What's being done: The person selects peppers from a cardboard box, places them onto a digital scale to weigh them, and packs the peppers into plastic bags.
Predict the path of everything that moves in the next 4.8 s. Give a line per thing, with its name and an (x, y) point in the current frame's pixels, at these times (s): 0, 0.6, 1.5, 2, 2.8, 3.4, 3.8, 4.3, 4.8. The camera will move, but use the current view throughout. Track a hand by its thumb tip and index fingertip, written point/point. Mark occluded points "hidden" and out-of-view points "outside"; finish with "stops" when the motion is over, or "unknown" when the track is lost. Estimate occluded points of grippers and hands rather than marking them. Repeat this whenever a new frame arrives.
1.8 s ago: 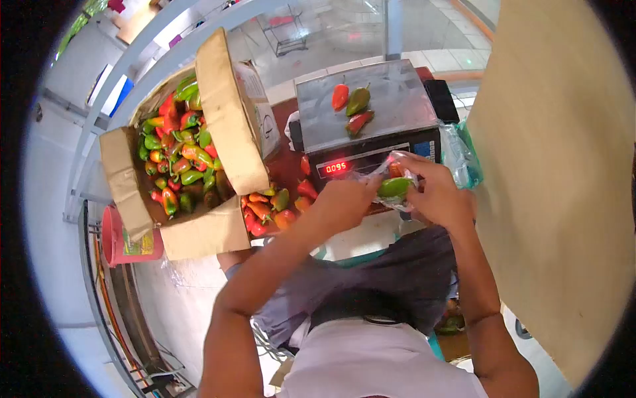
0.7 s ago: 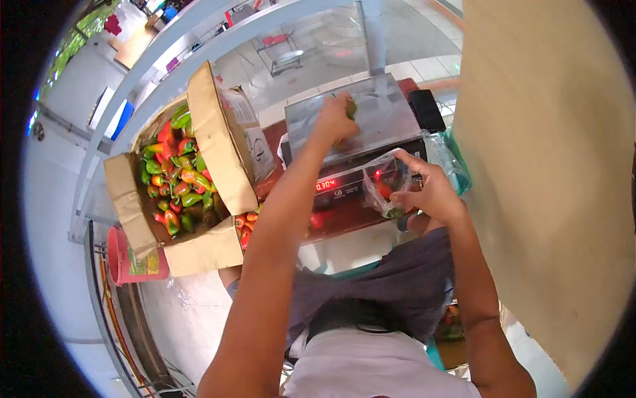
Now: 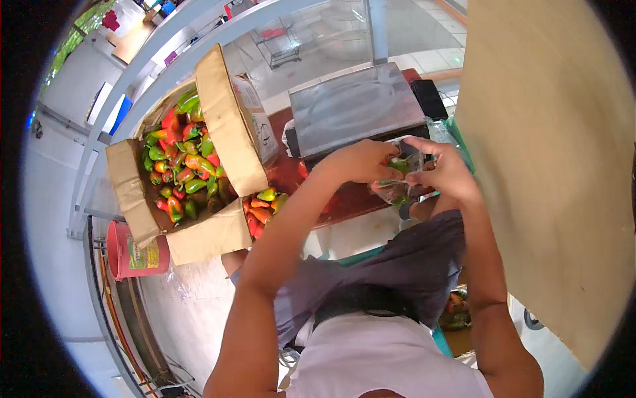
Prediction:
clear plastic bag of peppers: (397, 177) (372, 196) (350, 204) (335, 307) (327, 303) (395, 286) (304, 190) (303, 182) (348, 245)
left hand: (391, 185)/(395, 164) (343, 183)/(348, 175) (347, 201)/(346, 192) (316, 211)/(309, 223) (233, 238)/(235, 241) (343, 292)/(334, 286) (391, 319)/(409, 309) (353, 260)/(356, 261) (305, 225)/(313, 224)
right hand: (409, 180)/(405, 141) (412, 172)/(410, 166) (382, 212)/(377, 130) (355, 354)/(312, 348) (348, 314)/(354, 322) (384, 294)/(380, 281) (357, 202)/(358, 193) (346, 201)/(343, 198) (329, 227)/(329, 219)

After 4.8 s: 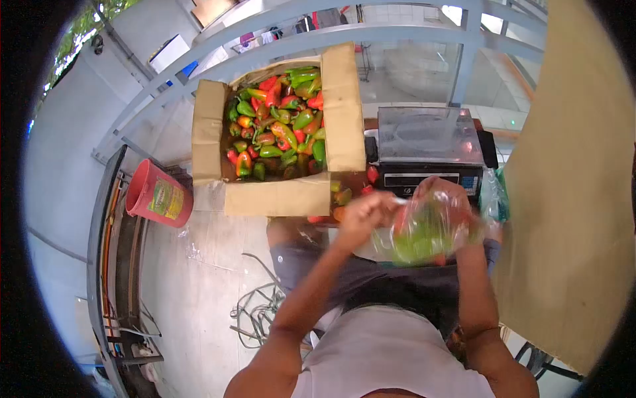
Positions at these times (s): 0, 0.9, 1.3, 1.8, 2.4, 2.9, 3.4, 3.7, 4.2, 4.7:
clear plastic bag of peppers: (425, 229) (413, 221) (429, 219) (436, 231) (487, 321) (452, 352) hidden hidden hidden hidden
empty clear plastic bag: hidden hidden hidden hidden hidden hidden (493, 181) (506, 192) (416, 225) (389, 240)
left hand: (388, 209)/(394, 210) (413, 209)/(409, 203) (429, 217)/(431, 201) (432, 235)/(435, 210) (457, 272)/(466, 250) (489, 210)/(489, 209) (492, 198)/(491, 198) (507, 174)/(505, 176) (400, 190)/(402, 191) (356, 223)/(360, 225)
right hand: (426, 205)/(427, 200) (420, 209)/(420, 203) (434, 209)/(432, 206) (441, 235)/(440, 227) (517, 310)/(485, 298) (451, 344)/(453, 347) (498, 279)/(501, 274) (500, 192)/(508, 181) (446, 215)/(453, 178) (421, 206)/(410, 200)

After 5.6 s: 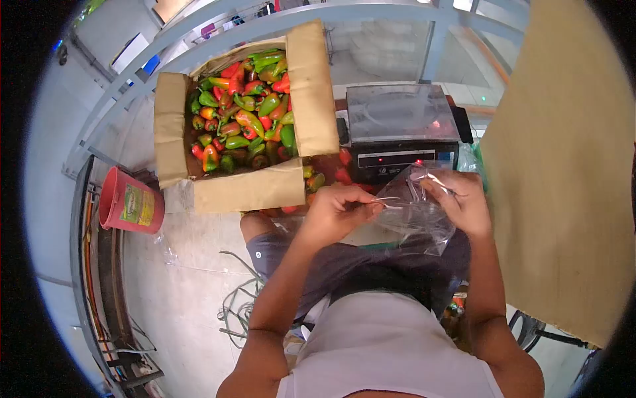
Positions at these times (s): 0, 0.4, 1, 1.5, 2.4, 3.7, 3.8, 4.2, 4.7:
empty clear plastic bag: (412, 207) (411, 212) (389, 213) (374, 219) (375, 226) (385, 223) (390, 212) (437, 188) (433, 184)
handful of red and light green peppers: hidden hidden hidden hidden hidden hidden hidden (235, 83) (228, 72)
left hand: (379, 208)/(377, 207) (384, 224)/(378, 231) (379, 234)/(369, 238) (359, 226)/(353, 227) (359, 232)/(357, 226) (367, 245)/(360, 241) (370, 240)/(374, 230) (240, 112)/(248, 77) (241, 73)/(233, 60)
right hand: (430, 188)/(421, 175) (424, 194)/(416, 186) (419, 189)/(426, 179) (404, 218)/(400, 222) (391, 222)/(397, 219) (405, 225)/(396, 217) (413, 212)/(406, 201) (447, 195)/(447, 184) (446, 194)/(448, 186)

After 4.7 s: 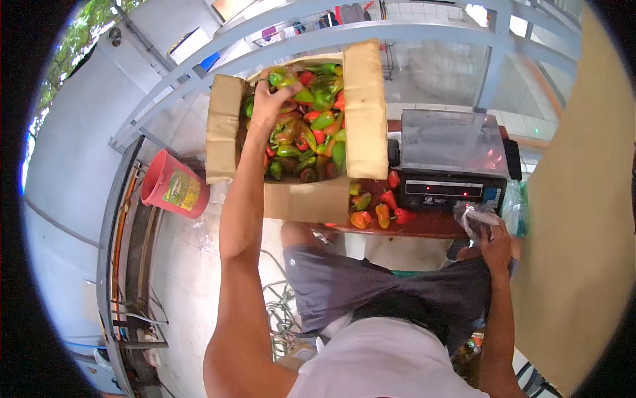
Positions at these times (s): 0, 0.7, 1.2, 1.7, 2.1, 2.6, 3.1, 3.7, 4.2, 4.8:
handful of red and light green peppers: (284, 82) (455, 144) (463, 147) (454, 144) stops
large dark green pepper: hidden hidden hidden (304, 143) (457, 140) stops
slim green pepper: hidden hidden hidden hidden hidden hidden hidden (318, 154) (360, 93) (423, 144)
left hand: (297, 87)/(289, 73) (463, 156)/(464, 126) (472, 152)/(471, 121) (291, 153)/(300, 138) (456, 155)/(457, 126) (462, 144)/(456, 126) (338, 110)/(336, 97) (308, 156)/(323, 150) (365, 98)/(349, 89) (427, 128)/(420, 125)

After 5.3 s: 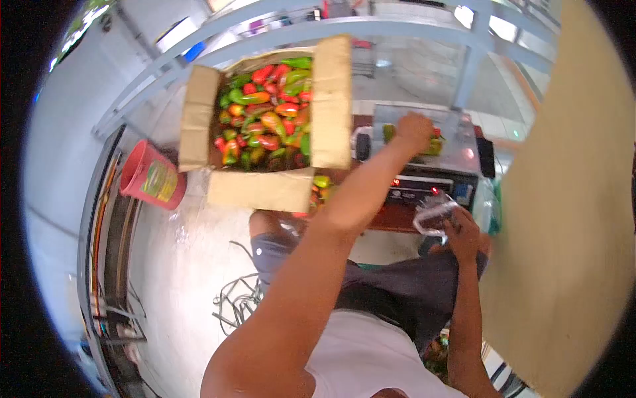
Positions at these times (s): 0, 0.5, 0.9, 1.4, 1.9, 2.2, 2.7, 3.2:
large dark green pepper: (422, 134) (280, 130) (285, 145) stops
small red-orange pepper: hidden hidden hidden hidden (234, 100) (224, 87) (322, 103) (413, 131)
left hand: (427, 142)/(420, 131) (260, 120)/(260, 113) (226, 137)/(225, 139) (235, 116)/(216, 117) (239, 118)/(233, 115) (230, 84)/(230, 86) (429, 122)/(422, 115) (405, 132)/(399, 131)

